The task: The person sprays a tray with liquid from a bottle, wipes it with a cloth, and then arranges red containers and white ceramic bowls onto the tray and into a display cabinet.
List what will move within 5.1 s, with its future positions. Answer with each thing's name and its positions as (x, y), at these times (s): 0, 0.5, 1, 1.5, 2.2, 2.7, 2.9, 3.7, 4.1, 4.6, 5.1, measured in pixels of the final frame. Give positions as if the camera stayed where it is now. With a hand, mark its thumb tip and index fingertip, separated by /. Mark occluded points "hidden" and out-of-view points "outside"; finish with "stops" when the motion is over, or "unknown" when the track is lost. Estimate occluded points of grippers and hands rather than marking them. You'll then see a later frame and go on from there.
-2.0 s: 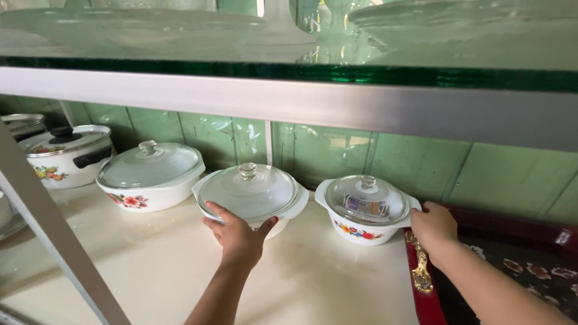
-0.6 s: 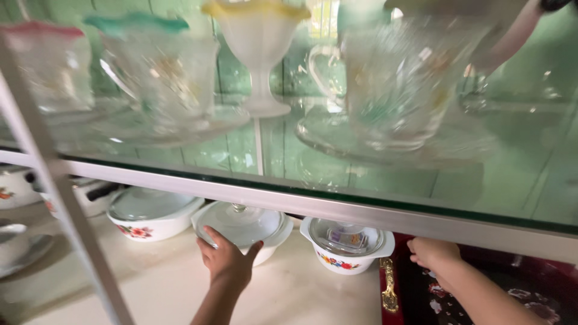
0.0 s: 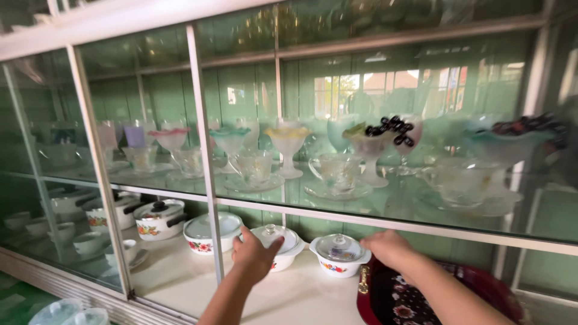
left hand: (283, 241)/(240, 226) (278, 197)/(221, 178) (346, 191)/(276, 164) (406, 226)/(335, 196) (349, 271)/(312, 250) (345, 275)/(318, 262) (335, 275)/(314, 259) (332, 260)/(319, 250) (331, 263)/(320, 251) (324, 278)/(317, 270) (148, 295)/(148, 278)
right hand: (362, 243)/(360, 242) (397, 203)/(403, 210) (479, 205)/(479, 212) (530, 254)/(523, 259) (424, 271)/(425, 275) (385, 273)/(391, 270) (382, 275)/(389, 270) (374, 265)/(380, 260) (375, 268)/(382, 263) (370, 267)/(374, 265) (284, 250)/(288, 254)

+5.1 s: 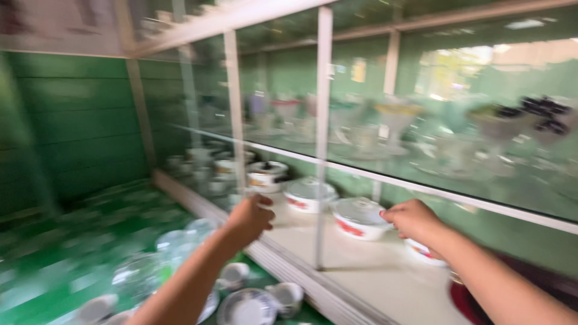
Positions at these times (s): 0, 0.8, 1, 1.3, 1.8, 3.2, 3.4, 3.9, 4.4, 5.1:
red container with gold medallion lid: hidden outside outside outside outside (81, 298) (175, 260) (377, 269) (495, 284) (517, 303)
left hand: (271, 218)/(271, 208) outside outside outside outside (70, 272)/(63, 261) (159, 246)/(154, 248) (351, 252)/(347, 260) (464, 276)/(454, 277) (494, 301)/(481, 296)
right hand: (383, 215)/(386, 220) outside outside outside outside (133, 263)/(137, 277) (208, 231)/(216, 239) (403, 255)/(398, 266) (528, 284)/(530, 291) (553, 307)/outside

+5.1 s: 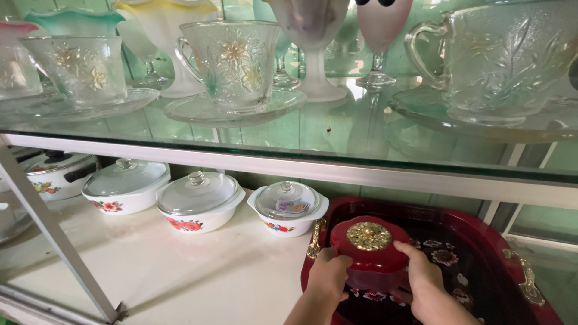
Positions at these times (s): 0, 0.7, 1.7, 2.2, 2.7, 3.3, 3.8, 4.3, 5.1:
red container with gold medallion lid: (369, 252) (364, 242) (357, 222) (360, 216) (369, 218) stops
left hand: (349, 260)/(338, 253) (347, 261)/(336, 249) (347, 236)/(340, 224) (341, 234)/(337, 221) (244, 243)/(238, 233) unknown
right hand: (399, 243)/(408, 260) (365, 258)/(371, 240) (367, 226)/(368, 209) (369, 223)/(374, 207) (294, 229)/(302, 215) outside unknown

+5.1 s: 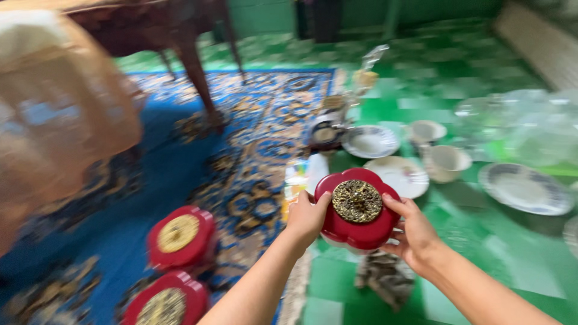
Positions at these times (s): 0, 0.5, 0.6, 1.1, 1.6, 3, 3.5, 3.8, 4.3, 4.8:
red container with dark gold medallion lid: (358, 209) (569, 225) outside outside outside hidden hidden hidden hidden hidden
left hand: (329, 192)/(314, 201) (520, 195)/(483, 202) (574, 202)/(528, 210) outside outside unknown
right hand: (386, 196)/(383, 199) outside outside outside outside unknown

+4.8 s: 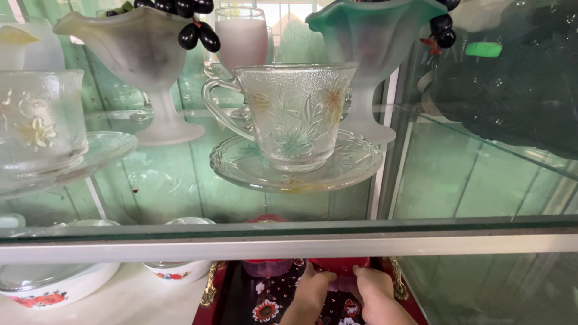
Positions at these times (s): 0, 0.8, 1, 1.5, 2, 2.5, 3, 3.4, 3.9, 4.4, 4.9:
red container with dark gold medallion lid: (340, 270) (342, 259) (342, 261) (340, 255) (339, 254) (333, 273) stops
left hand: (332, 274)/(320, 261) (344, 275)/(336, 267) (341, 279)/(336, 269) (337, 273)/(337, 269) (331, 272)/(335, 268) (266, 300)/(257, 283) outside unknown
right hand: (358, 267)/(359, 270) (365, 272)/(356, 273) (362, 275)/(355, 274) (358, 270)/(353, 267) (356, 267)/(351, 264) (322, 276)/(321, 272) outside unknown

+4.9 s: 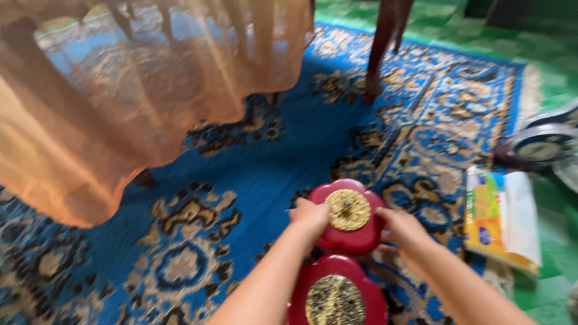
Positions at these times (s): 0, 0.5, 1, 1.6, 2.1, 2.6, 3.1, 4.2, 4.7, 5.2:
red container with bright gold medallion lid: (347, 216) (371, 205) outside hidden hidden hidden hidden hidden hidden hidden
left hand: (328, 207)/(299, 201) (351, 198)/(320, 192) (563, 181)/(503, 173) outside unknown
right hand: (378, 210)/(376, 216) (400, 191)/(403, 196) outside unknown

